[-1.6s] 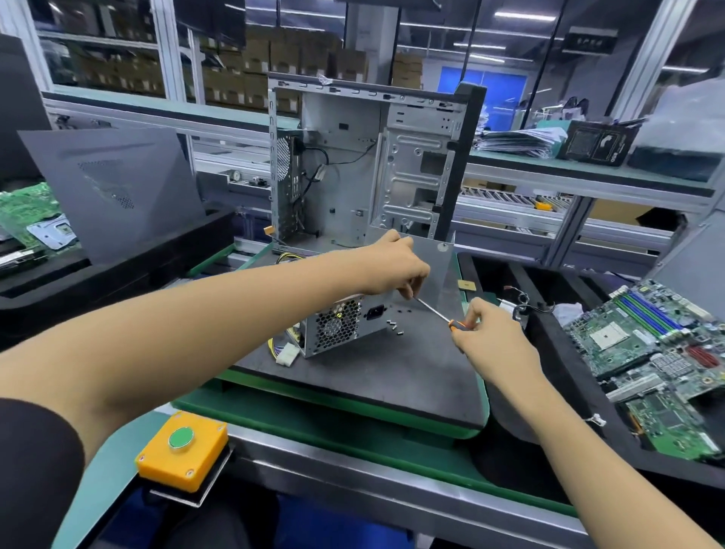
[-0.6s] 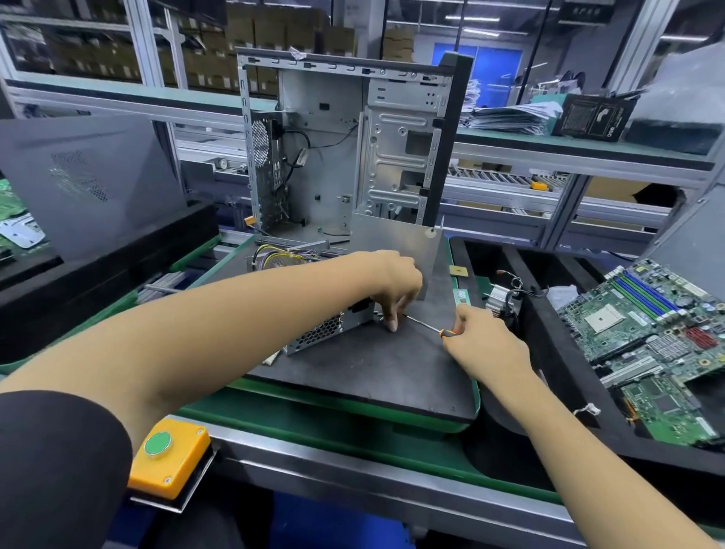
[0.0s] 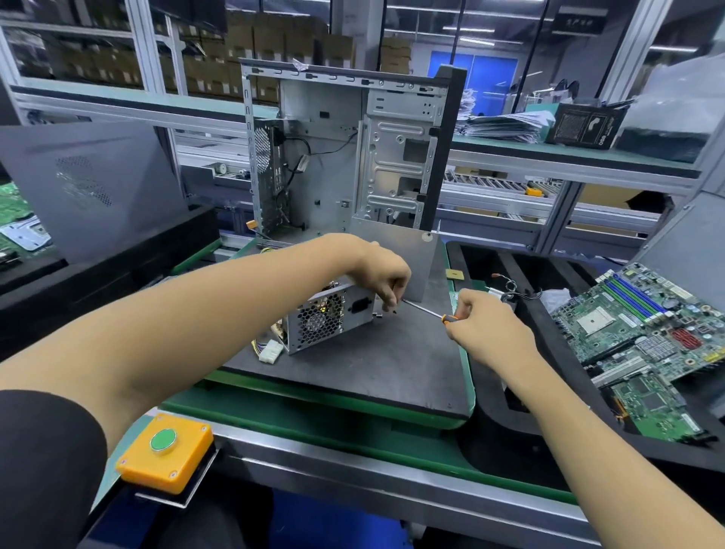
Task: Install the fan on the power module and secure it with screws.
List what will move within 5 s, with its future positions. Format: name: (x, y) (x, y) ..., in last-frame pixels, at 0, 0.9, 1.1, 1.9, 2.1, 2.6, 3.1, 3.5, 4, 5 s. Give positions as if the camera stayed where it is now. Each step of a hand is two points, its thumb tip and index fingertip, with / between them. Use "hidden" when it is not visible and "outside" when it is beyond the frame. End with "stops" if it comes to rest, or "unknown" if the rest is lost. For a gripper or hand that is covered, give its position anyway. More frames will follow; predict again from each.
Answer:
orange and black screwdriver: (442, 317) (434, 306) (428, 305) (406, 326) (400, 324) (393, 318) (389, 316) (388, 320) (385, 323) (383, 326)
small silver screw: hidden (392, 288) (388, 282) (358, 301) (350, 296) (347, 295) (346, 293) (347, 296) hidden hidden
left hand: (393, 303)/(388, 300) (387, 287)/(385, 282) (384, 281)/(383, 278) (329, 285)/(334, 277) (332, 283)/(336, 273) (330, 283)/(335, 276) (334, 282)/(342, 282) (340, 302)/(343, 287) (345, 305)/(344, 285) (353, 303)/(350, 293)
right hand: (453, 320)/(466, 324) (444, 312)/(459, 317) (438, 316)/(450, 322) (412, 330)/(428, 339) (407, 328)/(422, 338) (401, 323)/(413, 331) (396, 320)/(411, 328) (395, 317)/(414, 324) (395, 329)/(412, 328) (397, 338)/(395, 344)

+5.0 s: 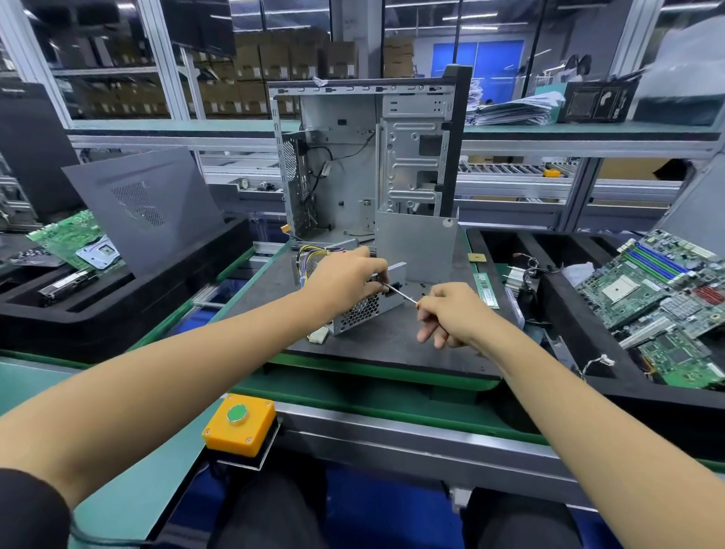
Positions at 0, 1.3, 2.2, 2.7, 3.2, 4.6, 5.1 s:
orange and black screwdriver: (416, 303) (425, 300) (436, 303) (439, 299) (437, 305) (431, 304) (431, 304)
left hand: (386, 286)/(382, 278) (383, 283)/(382, 277) (386, 290)/(390, 270) (389, 283)/(395, 267) (366, 268)/(371, 273) (365, 268)/(372, 266) (365, 268)/(372, 267)
right hand: (429, 313)/(428, 317) (430, 301)/(450, 302) (440, 302)/(461, 304) (443, 300)/(464, 301) (442, 305)/(464, 307) (437, 305)/(455, 306) (436, 306)/(454, 307)

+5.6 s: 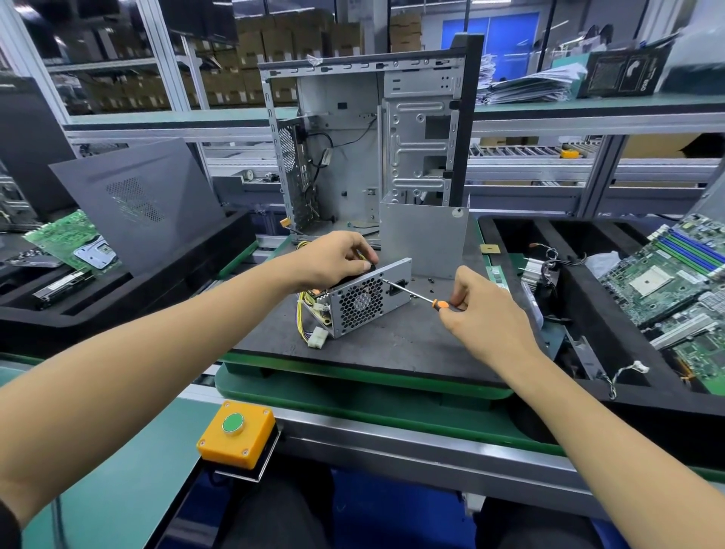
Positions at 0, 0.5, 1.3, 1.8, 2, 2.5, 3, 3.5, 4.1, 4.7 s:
orange and black screwdriver: (435, 302) (433, 300) (433, 301) (425, 301) (430, 304) (441, 304) (445, 300) (449, 294) (447, 282) (435, 275)
small silver screw: (384, 280) (384, 278) (383, 277) (383, 281) (386, 284) (392, 282) (396, 276) (400, 270) (399, 260) (392, 256)
left hand: (368, 264)/(373, 263) (367, 264)/(372, 261) (378, 267)/(381, 271) (385, 269)/(382, 272) (380, 267)/(377, 264) (391, 276)/(381, 258) (404, 286)/(398, 281) (397, 269)/(392, 264) (394, 260)/(387, 257) (385, 254)/(385, 253)
right hand: (441, 304)/(461, 305) (438, 300)/(458, 301) (440, 303)/(459, 302) (432, 304)/(451, 305) (437, 307)/(456, 306) (448, 307)/(467, 306) (450, 302)/(473, 303) (454, 294)/(479, 297) (451, 283)/(474, 284) (438, 279)/(450, 276)

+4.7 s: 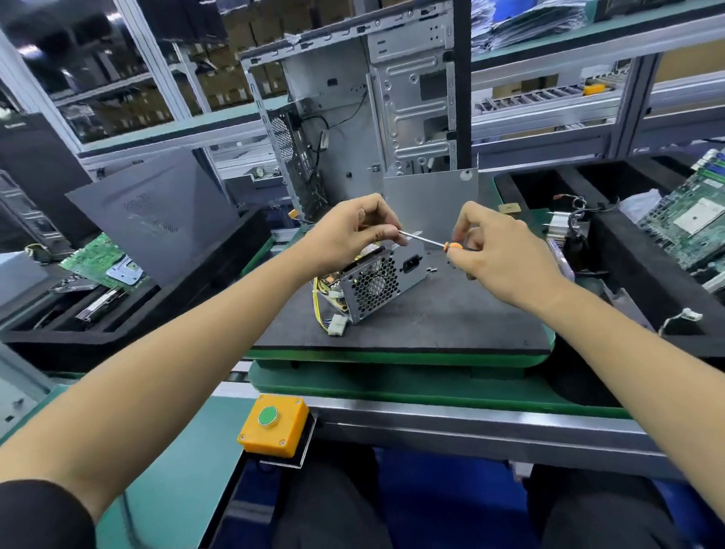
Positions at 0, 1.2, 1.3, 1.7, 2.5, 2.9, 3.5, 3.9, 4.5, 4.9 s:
orange and black screwdriver: (446, 246) (461, 276) (459, 276) (452, 274) (451, 269) (451, 270) (453, 273) (458, 273) (456, 272) (451, 272)
small silver screw: (400, 232) (403, 257) (402, 255) stops
left hand: (392, 230)/(392, 230) (380, 246)/(389, 246) (379, 247)/(386, 246) (375, 248)/(385, 246) (376, 247)/(390, 248) (398, 259)/(399, 245) (395, 257)/(396, 253) (400, 262)/(401, 239) (398, 263)/(392, 244) (398, 257)/(392, 244)
right hand: (451, 249)/(463, 244) (464, 280)/(478, 276) (463, 280)/(477, 276) (457, 277)/(470, 274) stops

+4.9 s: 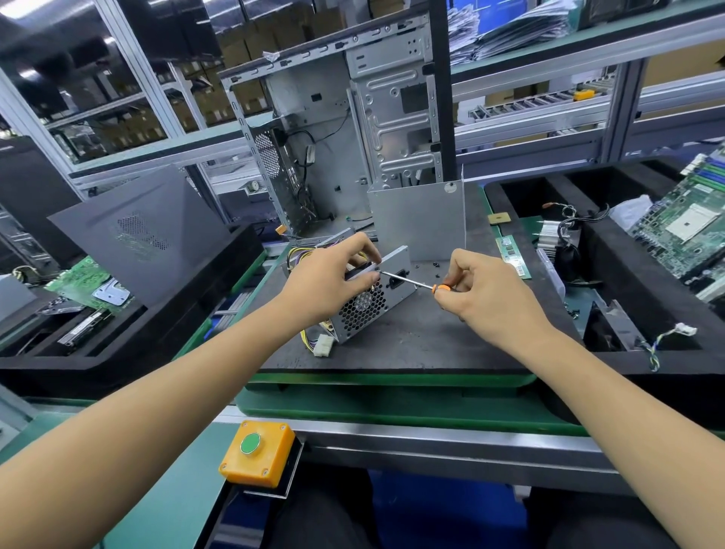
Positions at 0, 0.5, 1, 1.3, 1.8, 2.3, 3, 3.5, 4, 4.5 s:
orange and black screwdriver: (435, 289) (432, 290) (426, 295) (422, 295) (427, 293) (422, 291) stops

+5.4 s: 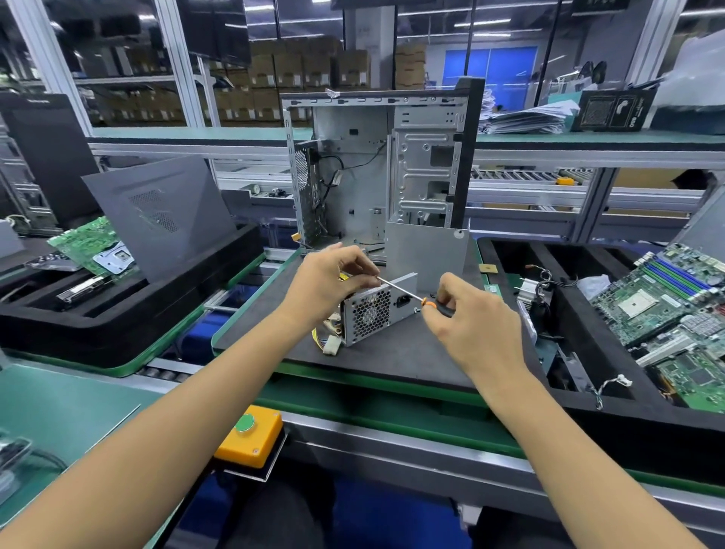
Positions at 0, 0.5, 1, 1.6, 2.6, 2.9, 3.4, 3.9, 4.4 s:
orange and black screwdriver: (425, 300) (409, 297) (405, 303) (412, 328) (408, 338) (406, 338) stops
small silver screw: (378, 278) (368, 280) (364, 284) (367, 288) (357, 304) stops
left hand: (376, 284)/(372, 276) (358, 282)/(359, 277) (347, 284)/(357, 283) (347, 303)/(341, 281) (344, 305)/(351, 290) (344, 303)/(351, 289) (349, 309)/(351, 297) (356, 312)/(352, 296) (355, 313)/(358, 295)
right hand: (429, 307)/(452, 308) (414, 301)/(435, 301) (412, 306)/(428, 314) (421, 338)/(431, 335) (426, 353)/(424, 352) (424, 352)/(420, 352) stops

